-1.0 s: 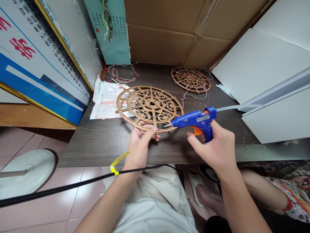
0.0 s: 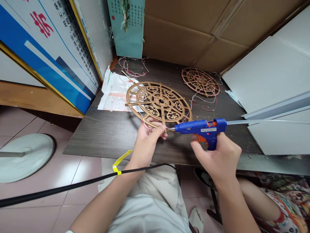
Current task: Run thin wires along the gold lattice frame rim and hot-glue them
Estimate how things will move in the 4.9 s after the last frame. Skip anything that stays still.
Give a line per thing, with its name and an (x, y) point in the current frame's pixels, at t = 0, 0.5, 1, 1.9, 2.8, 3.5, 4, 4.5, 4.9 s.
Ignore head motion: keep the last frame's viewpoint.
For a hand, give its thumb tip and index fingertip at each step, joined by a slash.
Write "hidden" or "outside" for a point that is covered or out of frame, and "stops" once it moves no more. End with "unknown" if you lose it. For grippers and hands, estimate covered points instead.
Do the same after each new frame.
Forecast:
blue hot glue gun: (203, 129) (203, 130) (204, 131) (290, 158) (242, 123) (236, 126) stops
thin red and white wire: (191, 105) (191, 104) (191, 104) (194, 103) (197, 101) (193, 101) (194, 103) (192, 104) (191, 105)
right hand: (197, 138)/(205, 142) (198, 139)/(204, 143) (197, 138)/(205, 140) (262, 161)/(277, 175) (238, 126)/(237, 135) (242, 132)/(251, 138) (172, 130)/(169, 128) (172, 128)/(167, 128) (174, 133)/(165, 130)

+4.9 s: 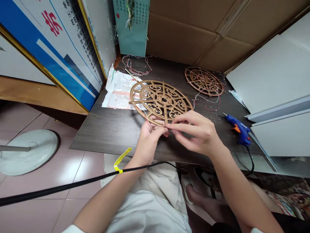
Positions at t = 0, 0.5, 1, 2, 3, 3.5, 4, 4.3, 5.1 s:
gold round lattice frame: (163, 100) (162, 99) (162, 99) (165, 97) (163, 101) (160, 105) (152, 113) stops
thin red and white wire: (194, 104) (192, 103) (193, 103) (195, 98) (196, 100) (191, 106) (182, 119) (181, 120) (182, 122)
left hand: (170, 127)/(165, 122) (169, 129)/(162, 119) (169, 127)/(162, 119) (163, 129)/(168, 124) (159, 129)/(169, 129) (156, 138)/(161, 137) (148, 149)/(151, 149) (147, 151)/(150, 151) (150, 155)/(152, 152)
right hand: (176, 131)/(168, 128) (174, 133)/(169, 127) (174, 130)/(170, 128) (176, 125)/(174, 125) (175, 132)/(175, 133) (173, 140)/(172, 137) (166, 153)/(168, 150) (166, 151)/(165, 151) (159, 155)/(159, 154)

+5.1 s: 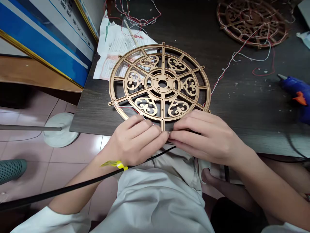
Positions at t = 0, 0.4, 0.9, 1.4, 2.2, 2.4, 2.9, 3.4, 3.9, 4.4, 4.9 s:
right hand: (174, 138)/(174, 137) (174, 137)/(173, 136) (175, 138)/(174, 138) (175, 137)/(176, 139) (177, 132)/(179, 134) (177, 131)/(179, 133) (177, 131)/(179, 132) (176, 130)/(178, 131) (178, 140)/(174, 138) (178, 132)/(173, 132) (178, 137)/(174, 138)

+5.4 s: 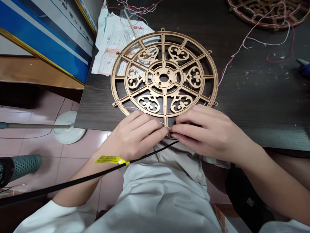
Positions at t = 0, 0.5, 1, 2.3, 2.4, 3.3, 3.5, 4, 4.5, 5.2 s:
gold round lattice frame: (164, 78) (164, 77) (161, 84) (160, 86) (160, 86) (161, 83) (162, 78) stops
thin red and white wire: (220, 82) (220, 83) (216, 88) (212, 91) (213, 91) (219, 85) (223, 81) (224, 77) (221, 79) (219, 81)
left hand: (159, 134)/(167, 131) (160, 136)/(163, 129) (162, 136)/(161, 138) (164, 139)/(159, 141) (163, 139)/(158, 142) (160, 136)/(162, 141) (162, 132)/(167, 134) (164, 130)/(171, 130) (165, 131)/(171, 131) (163, 132)/(171, 131)
right hand: (176, 134)/(174, 131) (177, 135)/(173, 131) (176, 137)/(176, 139) (175, 144)/(175, 146) (174, 145)/(175, 146) (203, 141)/(213, 143) (216, 134)/(232, 138) (206, 134)/(212, 137) (190, 130)/(188, 131) (189, 127)/(188, 129)

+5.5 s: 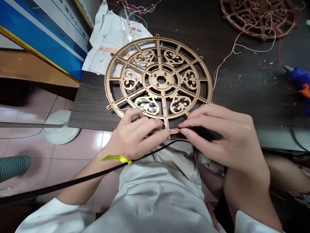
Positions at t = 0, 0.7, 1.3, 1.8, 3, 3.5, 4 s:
gold round lattice frame: (161, 80) (162, 81) (162, 82) (162, 81) (167, 81) stops
left hand: (160, 131)/(168, 131) (163, 132)/(168, 132) (163, 136)/(166, 136) (153, 131)/(162, 133) (157, 133)/(162, 135) (157, 135)/(161, 136) (157, 137)/(161, 136)
right hand: (186, 130)/(183, 130) (183, 128)/(183, 134) (178, 132)/(180, 132) (173, 132)/(176, 133) (174, 134)/(178, 134) (174, 135)/(178, 137) (172, 137)/(175, 136)

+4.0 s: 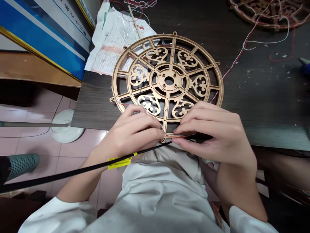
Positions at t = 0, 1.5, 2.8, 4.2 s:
gold round lattice frame: (169, 81) (169, 81) (171, 79) (170, 75)
thin red and white wire: (224, 76) (223, 76) (228, 77) (244, 69)
left hand: (160, 137)/(163, 135) (158, 136)/(166, 135) (159, 135)/(166, 135) (146, 133)/(160, 135)
right hand: (175, 137)/(178, 135) (178, 137)/(180, 139) (231, 117)/(223, 125) outside

